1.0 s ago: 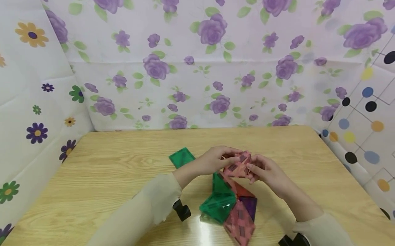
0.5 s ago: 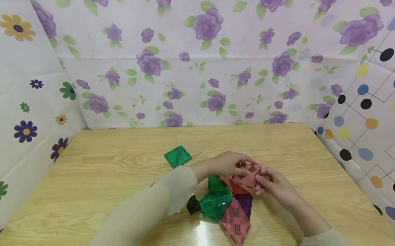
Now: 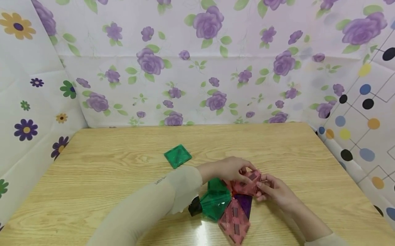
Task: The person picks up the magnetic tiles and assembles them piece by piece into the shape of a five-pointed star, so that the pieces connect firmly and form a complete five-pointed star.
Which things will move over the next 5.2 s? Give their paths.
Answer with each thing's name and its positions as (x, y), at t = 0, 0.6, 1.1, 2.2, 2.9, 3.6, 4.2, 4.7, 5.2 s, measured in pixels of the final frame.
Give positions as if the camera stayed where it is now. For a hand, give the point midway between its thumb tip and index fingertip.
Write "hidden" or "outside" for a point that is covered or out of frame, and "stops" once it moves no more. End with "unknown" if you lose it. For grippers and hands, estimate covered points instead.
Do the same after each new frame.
green magnetic tile piece: (178, 156) (178, 156) (178, 156) (178, 156) (178, 156) (175, 156) (176, 157) (177, 148) (178, 145)
left hand: (251, 176) (250, 179) (242, 156) (169, 140) (172, 156) (173, 158) (172, 158) (173, 150) (175, 148)
right hand: (251, 182) (251, 183) (262, 174) (198, 131) (184, 148) (182, 155) (182, 152) (182, 140) (184, 136)

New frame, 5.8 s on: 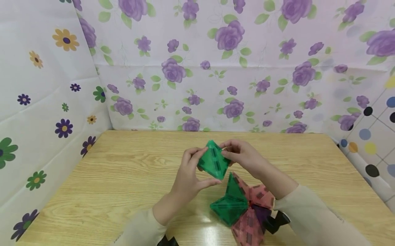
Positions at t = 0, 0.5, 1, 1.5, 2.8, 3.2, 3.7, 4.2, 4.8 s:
green magnetic tile piece: (214, 160) (237, 180) (253, 193) (272, 212) (277, 212) (281, 220) (287, 223) (283, 222) (279, 219)
left hand: (211, 163) (230, 183) (246, 195) (264, 212) (270, 207) (273, 218) (275, 213) (272, 214) (270, 213)
right hand: (218, 150) (239, 166) (254, 179) (264, 195) (270, 197) (272, 202) (274, 204) (270, 202) (268, 203)

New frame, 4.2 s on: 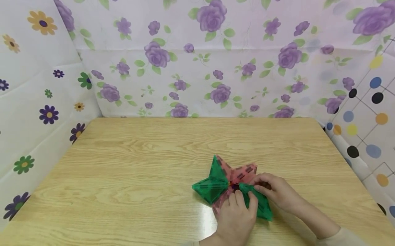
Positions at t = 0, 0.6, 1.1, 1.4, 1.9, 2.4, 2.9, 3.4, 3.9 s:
pink magnetic tile piece: (244, 174) (244, 174) (244, 174) (244, 174) (244, 174) (244, 174) (226, 164) (217, 158) (212, 153)
green magnetic tile piece: (258, 202) (255, 199) (251, 200) (250, 200) (248, 200) (247, 199) (235, 187) (226, 179) (221, 172)
green and pink magnetic tile star: (227, 187) (227, 187) (227, 187) (227, 187) (227, 187) (220, 190) (209, 179) (196, 172) (193, 165)
left hand: (247, 195) (246, 194) (229, 186) (212, 175) (203, 181) (203, 187) (195, 181) (187, 173) (184, 167)
right hand: (248, 184) (247, 185) (248, 188) (250, 185) (249, 191) (242, 193) (232, 182) (224, 174) (219, 168)

